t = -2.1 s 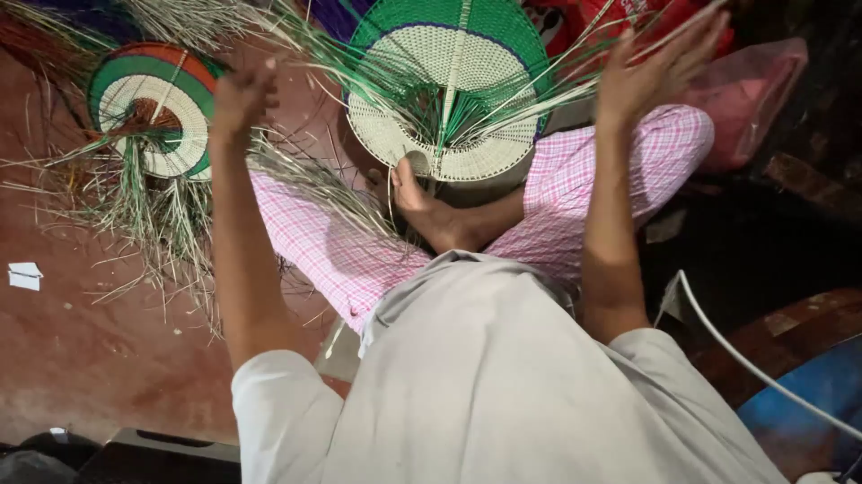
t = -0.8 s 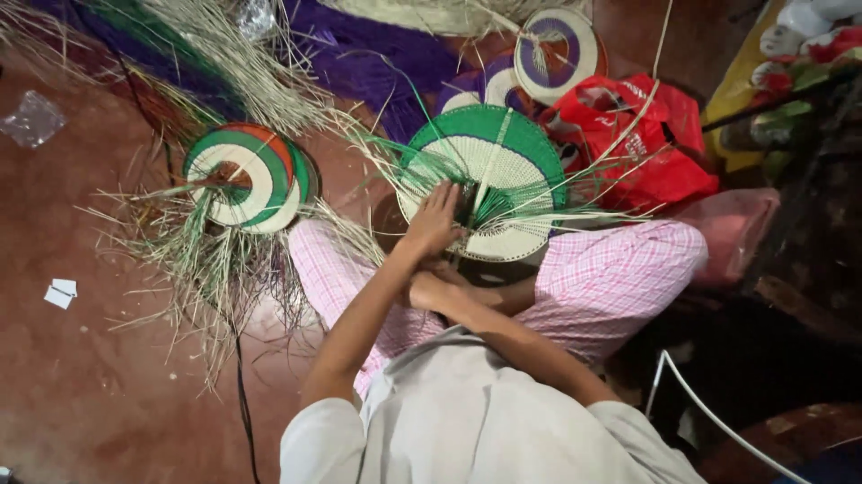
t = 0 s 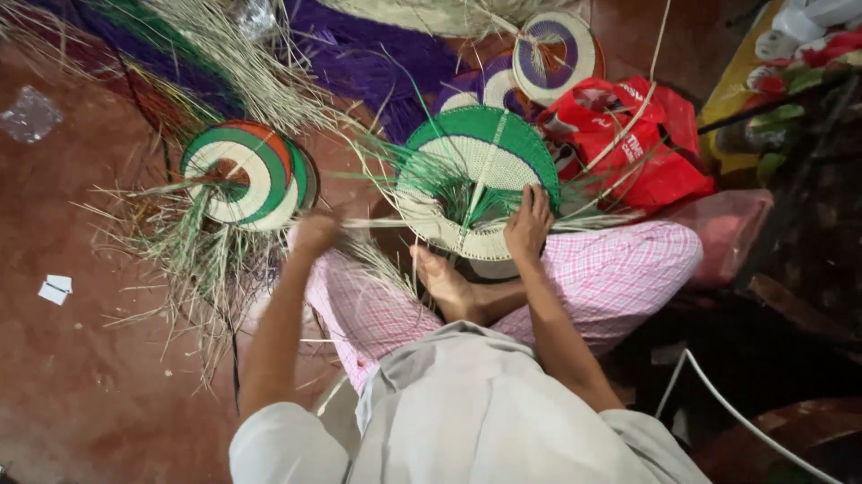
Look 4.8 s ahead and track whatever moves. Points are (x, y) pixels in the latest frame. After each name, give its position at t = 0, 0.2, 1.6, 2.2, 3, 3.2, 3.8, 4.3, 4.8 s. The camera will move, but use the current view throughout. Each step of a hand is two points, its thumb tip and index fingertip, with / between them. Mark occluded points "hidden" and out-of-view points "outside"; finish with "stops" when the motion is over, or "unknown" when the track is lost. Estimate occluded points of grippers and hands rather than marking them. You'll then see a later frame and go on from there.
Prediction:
left hand: (336, 224)/(339, 222) (299, 224)/(299, 220) (376, 260)/(373, 253) (490, 233)/(490, 220) (492, 229)/(494, 224) (508, 238)/(503, 229) (508, 261)/(525, 247) (521, 222)/(518, 190) (534, 243)/(526, 194)
right hand: (518, 213)/(526, 187) (520, 218)/(528, 190) (478, 173)/(491, 171) (494, 200)/(510, 189) (503, 227)/(518, 209) (527, 226)/(531, 228) (546, 190)/(539, 195) (558, 165)/(556, 158) unknown

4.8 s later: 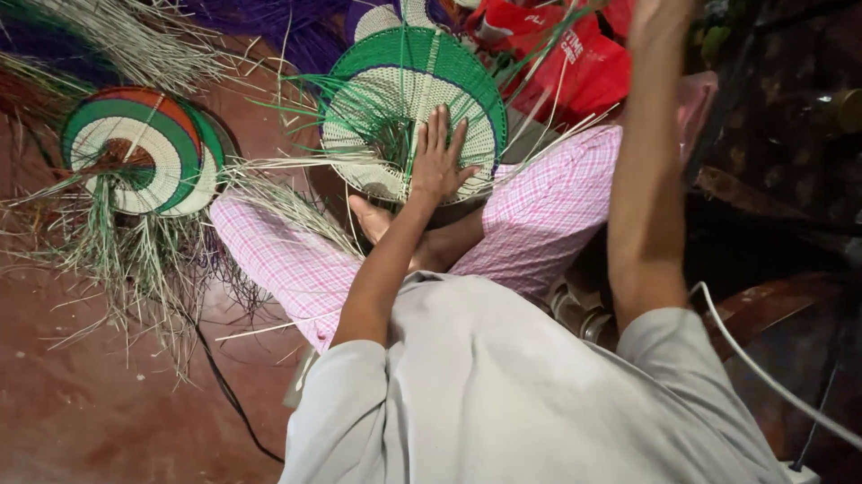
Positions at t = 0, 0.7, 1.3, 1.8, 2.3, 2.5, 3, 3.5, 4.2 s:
green and cream woven straw fan: (414, 116) (421, 118) (417, 117) (417, 116) (423, 119) stops
left hand: (481, 170)/(463, 117) (402, 170)/(393, 159) (368, 224)/(357, 222) (359, 233)/(354, 238) (338, 217)/(336, 214) (366, 174)/(350, 162) (404, 119)/(389, 118) (419, 134)/(397, 109) (248, 39)/(264, 56)

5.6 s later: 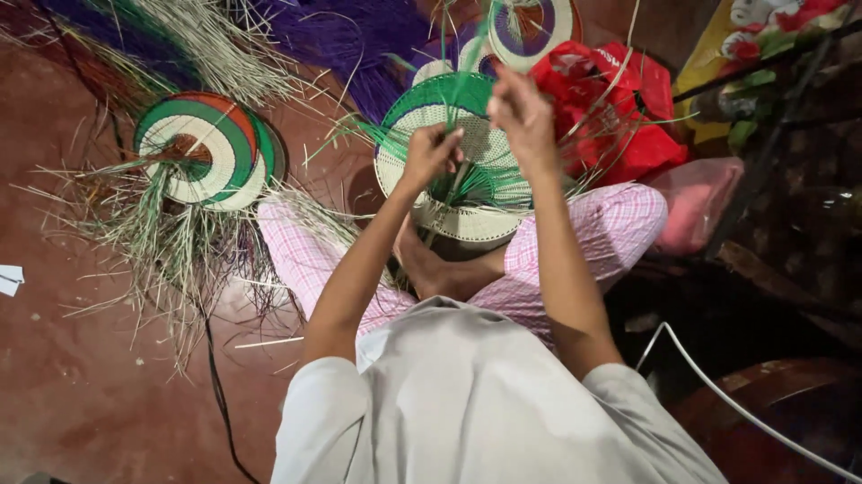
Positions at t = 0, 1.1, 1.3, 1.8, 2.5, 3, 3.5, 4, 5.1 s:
left hand: (462, 133)/(462, 143) (460, 175)/(470, 162) (459, 191)/(475, 191) (458, 205)/(475, 209) (458, 207)/(475, 207) (473, 177)/(473, 199) (460, 192)/(460, 205) (469, 180)/(468, 192) (456, 181)/(457, 197)
right hand: (488, 103)/(491, 81) (493, 286)/(460, 250) (504, 141)/(500, 128) (509, 168)/(502, 173) (490, 182)/(495, 177) (441, 236)/(451, 239) (455, 231)/(460, 222) (466, 228)/(464, 204) (471, 190)/(464, 183)

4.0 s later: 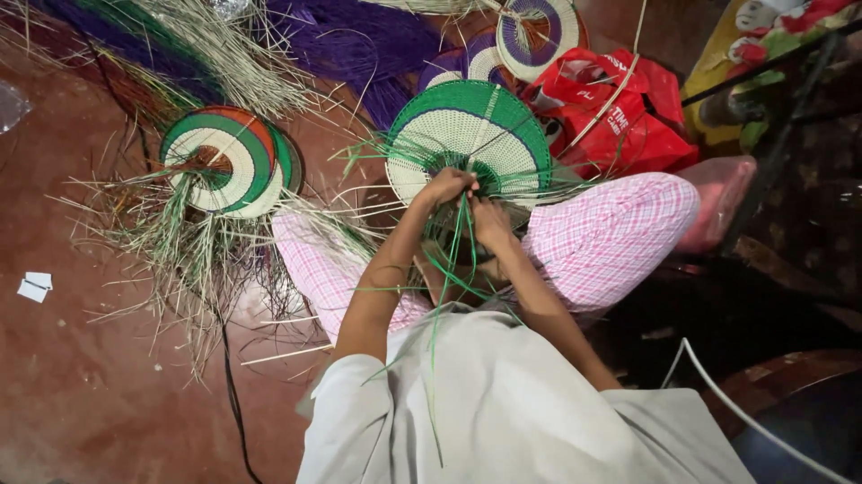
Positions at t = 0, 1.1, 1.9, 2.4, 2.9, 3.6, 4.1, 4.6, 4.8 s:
green and cream woven straw fan: (469, 159) (481, 152) (486, 148) (480, 150) (480, 153) (483, 152) (479, 159) stops
left hand: (477, 178)/(476, 190) (465, 179)/(466, 194) (445, 178)/(445, 194) (374, 216)/(374, 232) (350, 215)/(337, 217) (468, 169)/(460, 171) (462, 188)/(460, 193) (466, 190)/(464, 191) (459, 196)/(460, 198)
right hand: (475, 225)/(473, 203) (479, 187)/(473, 180) (456, 180)/(459, 182) (466, 175)/(467, 187) (471, 167)/(468, 188) (475, 172)/(470, 186) (474, 183)/(468, 194) (472, 185)/(466, 194) (470, 190)/(464, 196)

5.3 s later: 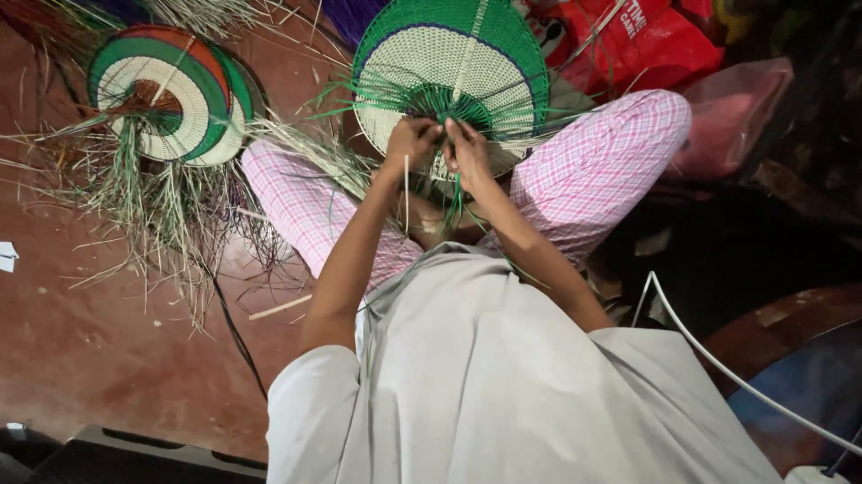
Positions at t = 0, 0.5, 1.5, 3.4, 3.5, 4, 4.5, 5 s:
green and cream woven straw fan: (451, 83) (450, 86) (455, 85) (491, 66) stops
left hand: (442, 128)/(442, 131) (426, 136)/(424, 130) (395, 150)/(384, 160) (463, 115)/(454, 82) (478, 120)/(462, 80) (488, 125)/(452, 89) (452, 124)/(450, 81) (384, 171)/(370, 157)
right hand: (450, 120)/(444, 128) (450, 114)/(444, 117) (451, 109)/(447, 108) (606, 135)/(592, 103) (555, 126)/(563, 65) (491, 128)/(532, 68) (524, 146)/(541, 77) (510, 130)/(542, 73)

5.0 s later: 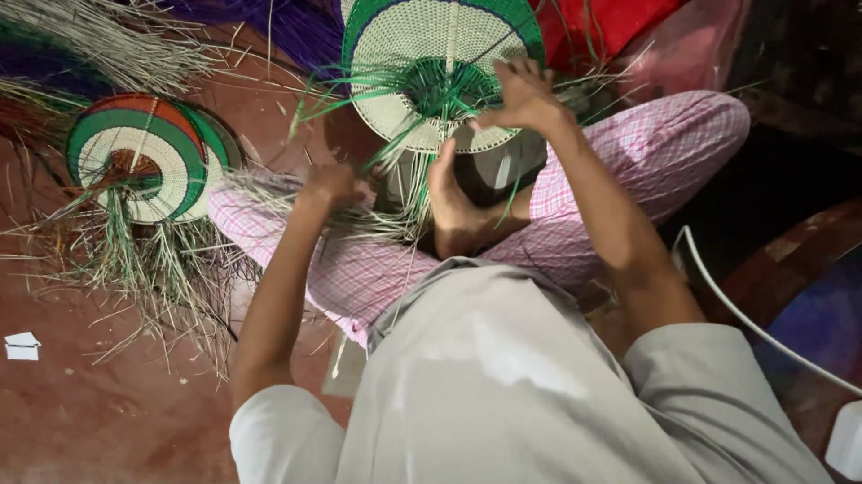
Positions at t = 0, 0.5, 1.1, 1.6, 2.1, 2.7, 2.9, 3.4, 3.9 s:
left hand: (360, 191)/(345, 181) (434, 86)/(428, 74) (300, 126)/(295, 131) (413, 115)/(392, 80) (431, 138)/(423, 141) (468, 93)/(463, 110) (469, 74)/(464, 92) (441, 106)/(448, 112) (446, 109)/(451, 116)
right hand: (472, 125)/(492, 61) (460, 113)/(460, 104) (452, 99)/(453, 106) (451, 101)/(451, 108) (454, 105)/(452, 109) (455, 105)/(451, 108) (453, 104)/(449, 107) (456, 104)/(450, 112) (455, 125)/(456, 133)

